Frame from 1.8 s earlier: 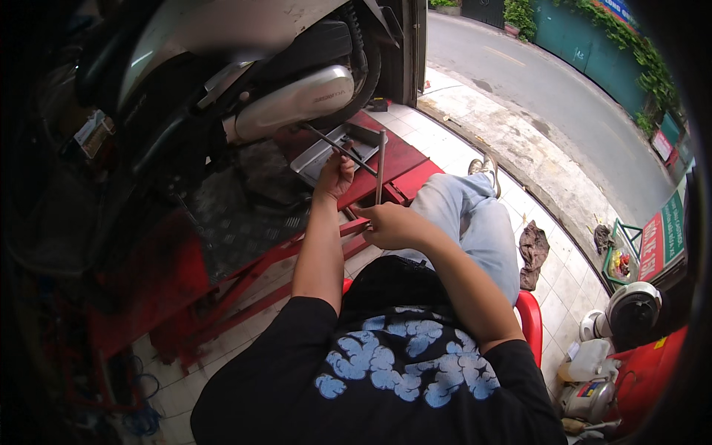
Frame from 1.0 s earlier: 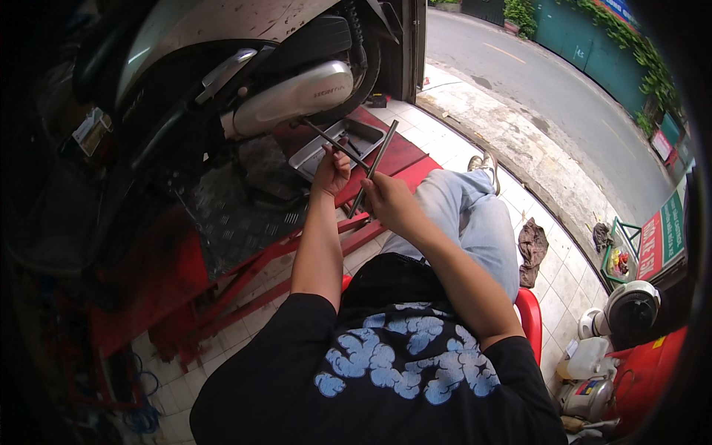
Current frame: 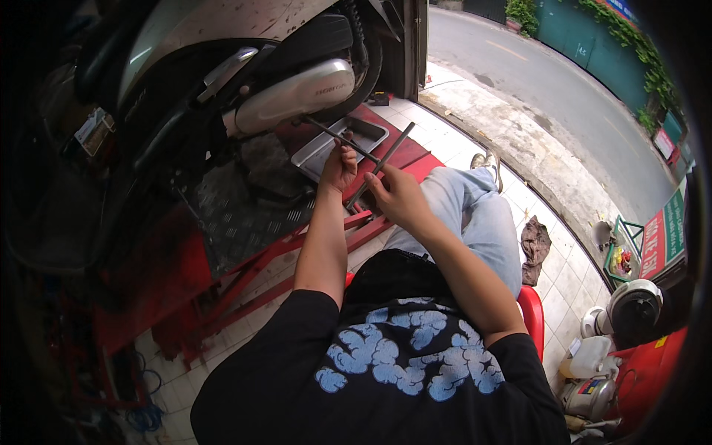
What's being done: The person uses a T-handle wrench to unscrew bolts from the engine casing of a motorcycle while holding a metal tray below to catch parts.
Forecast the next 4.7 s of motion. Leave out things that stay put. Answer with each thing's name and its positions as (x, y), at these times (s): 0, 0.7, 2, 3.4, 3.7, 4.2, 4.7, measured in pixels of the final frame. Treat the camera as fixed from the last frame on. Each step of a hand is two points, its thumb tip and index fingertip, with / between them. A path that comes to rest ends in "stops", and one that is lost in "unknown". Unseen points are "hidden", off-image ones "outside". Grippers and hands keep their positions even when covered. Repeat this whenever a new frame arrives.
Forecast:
metal T-handle wrench: (360, 151) (358, 154) (364, 154) (362, 156) (358, 160) (368, 153) (385, 160)
left hand: (332, 140)/(350, 132) (334, 143)/(354, 137) (330, 138)/(344, 131) (325, 138)/(338, 130) (323, 139)/(336, 130) (342, 135)/(355, 130) (295, 129)/(308, 128)
right hand: (372, 184)/(375, 167) (381, 194)/(378, 176) (391, 188)/(391, 156) (388, 214)/(385, 185) (375, 187)/(378, 154) (380, 166)/(372, 160) (389, 167)/(375, 170)

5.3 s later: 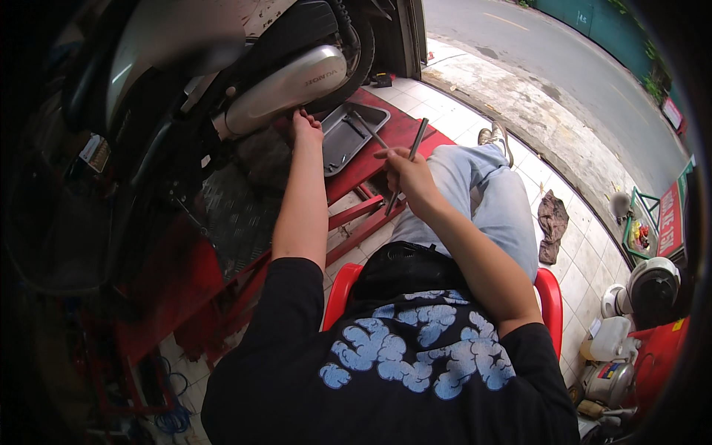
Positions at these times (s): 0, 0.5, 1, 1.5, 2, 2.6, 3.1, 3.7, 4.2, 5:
metal T-handle wrench: (387, 147) (389, 144) (378, 120) (371, 120) (384, 111) (368, 113) (395, 108) (396, 110) (408, 115) (404, 113)
small dark bolt: (300, 111) (300, 120) (323, 147) (324, 154) (327, 162) (332, 154) (337, 148) stops
left hand: (295, 109)/(301, 110) (298, 120)/(305, 120) (317, 145)/(321, 142) (319, 152)/(324, 146) (315, 159)/(320, 155) (345, 105)/(360, 106) (385, 107)/(392, 109) (395, 107)/(399, 107) (401, 109)/(406, 109) (406, 106)/(411, 115)
right hand: (390, 152)/(377, 156) (393, 148)/(385, 140) (385, 127)/(381, 120) (380, 134)/(375, 121) (401, 126)/(392, 114) (385, 132)/(367, 138) (412, 125)/(399, 109) (420, 119)/(400, 103) (459, 108)/(466, 86) (450, 63)/(432, 84)

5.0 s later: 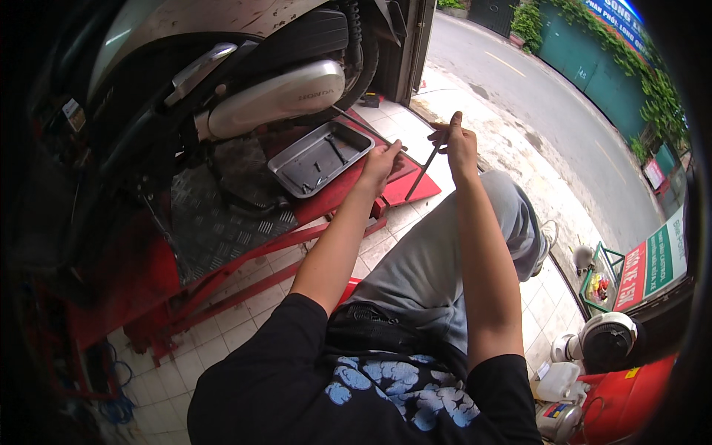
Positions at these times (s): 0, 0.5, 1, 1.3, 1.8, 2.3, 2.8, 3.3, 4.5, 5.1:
metal T-handle wrench: (395, 149) (397, 149) (399, 142) (398, 145) (396, 141) (394, 143) (396, 139) (401, 143) (417, 116) (394, 154)
left hand: (398, 142)/(401, 151) (392, 139)/(402, 145) (388, 134)/(395, 140) (386, 134)/(392, 144) (382, 131)/(389, 137) (380, 132)/(389, 138) (375, 128)/(386, 131) (397, 137)/(402, 145) (415, 101)/(418, 117) (364, 120)/(369, 128)
right hand: (456, 112)/(431, 126) (403, 187)/(399, 195) (439, 157)/(433, 166) (430, 150)/(413, 146) (437, 156)/(430, 147) (420, 167)/(403, 160) (428, 164)/(424, 156) (430, 139)/(435, 139) (420, 146)/(423, 146) (429, 150)/(448, 144)

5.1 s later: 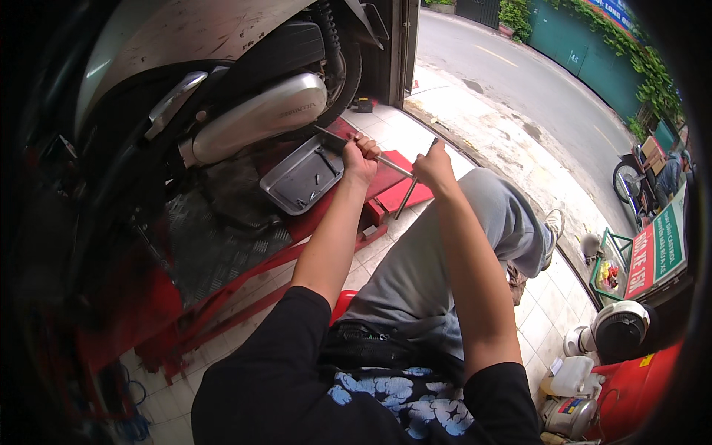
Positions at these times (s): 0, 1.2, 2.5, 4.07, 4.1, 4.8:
left hand: (352, 130)/(358, 137) (347, 125)/(344, 131) (349, 125)/(346, 132) (386, 146)/(399, 151) (384, 145)/(398, 150) (378, 139)/(392, 147)
right hand: (420, 155)/(440, 146) (406, 149)/(406, 137) (401, 156)/(408, 137) (397, 195)/(391, 197) (397, 200)/(393, 202) (415, 163)/(396, 152)

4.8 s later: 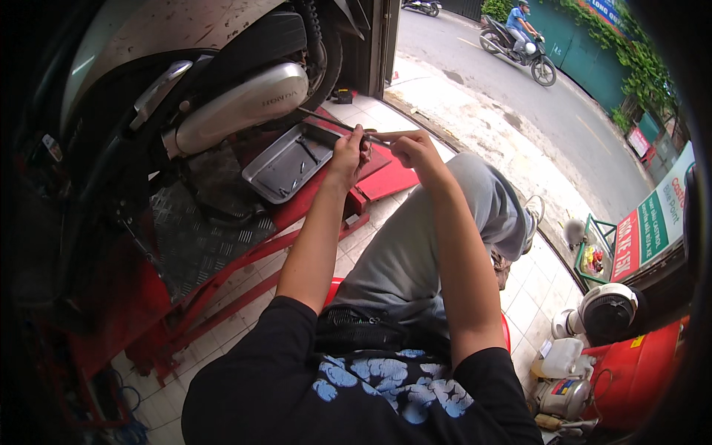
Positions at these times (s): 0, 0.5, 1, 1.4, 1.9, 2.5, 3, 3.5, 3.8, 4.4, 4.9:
metal T-handle wrench: (365, 133) (364, 129) (366, 130) (363, 128) (352, 154) (367, 152) (368, 143) stops
left hand: (358, 125)/(372, 133) (352, 120)/(358, 130) (352, 121)/(356, 132) (352, 123)/(363, 129) (349, 140)/(367, 147) (358, 143)/(369, 149) (355, 133)/(364, 139) (357, 131)/(369, 136) (351, 129)/(359, 137) (347, 131)/(355, 142) (361, 134)/(372, 148)
right hand: (396, 146)/(377, 136) (439, 111)/(427, 98) (415, 113)/(393, 108) (386, 131)/(375, 130) (366, 166)/(360, 164) (382, 195)/(385, 199) (397, 154)/(388, 160) (392, 190)/(375, 182) (409, 163)/(403, 160) (390, 149)/(393, 163) (393, 151)/(385, 135)

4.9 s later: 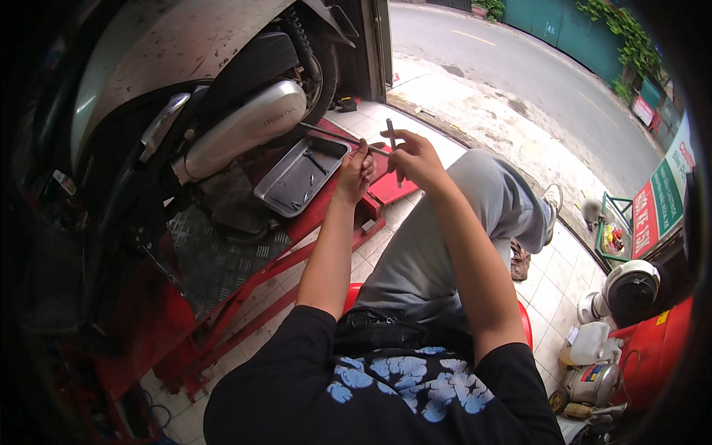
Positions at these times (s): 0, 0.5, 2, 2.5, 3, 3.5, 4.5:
left hand: (362, 141)/(375, 153) (352, 137)/(372, 136) (338, 136)/(349, 146) (339, 141)/(355, 149) (364, 144)/(372, 157) (361, 144)/(369, 157) (347, 138)/(364, 144)
right hand: (394, 154)/(385, 139) (400, 172)/(398, 181) (396, 191)/(381, 189) (390, 152)/(388, 152) (393, 152)/(392, 145) (384, 159)/(380, 142) (393, 174)/(370, 149)

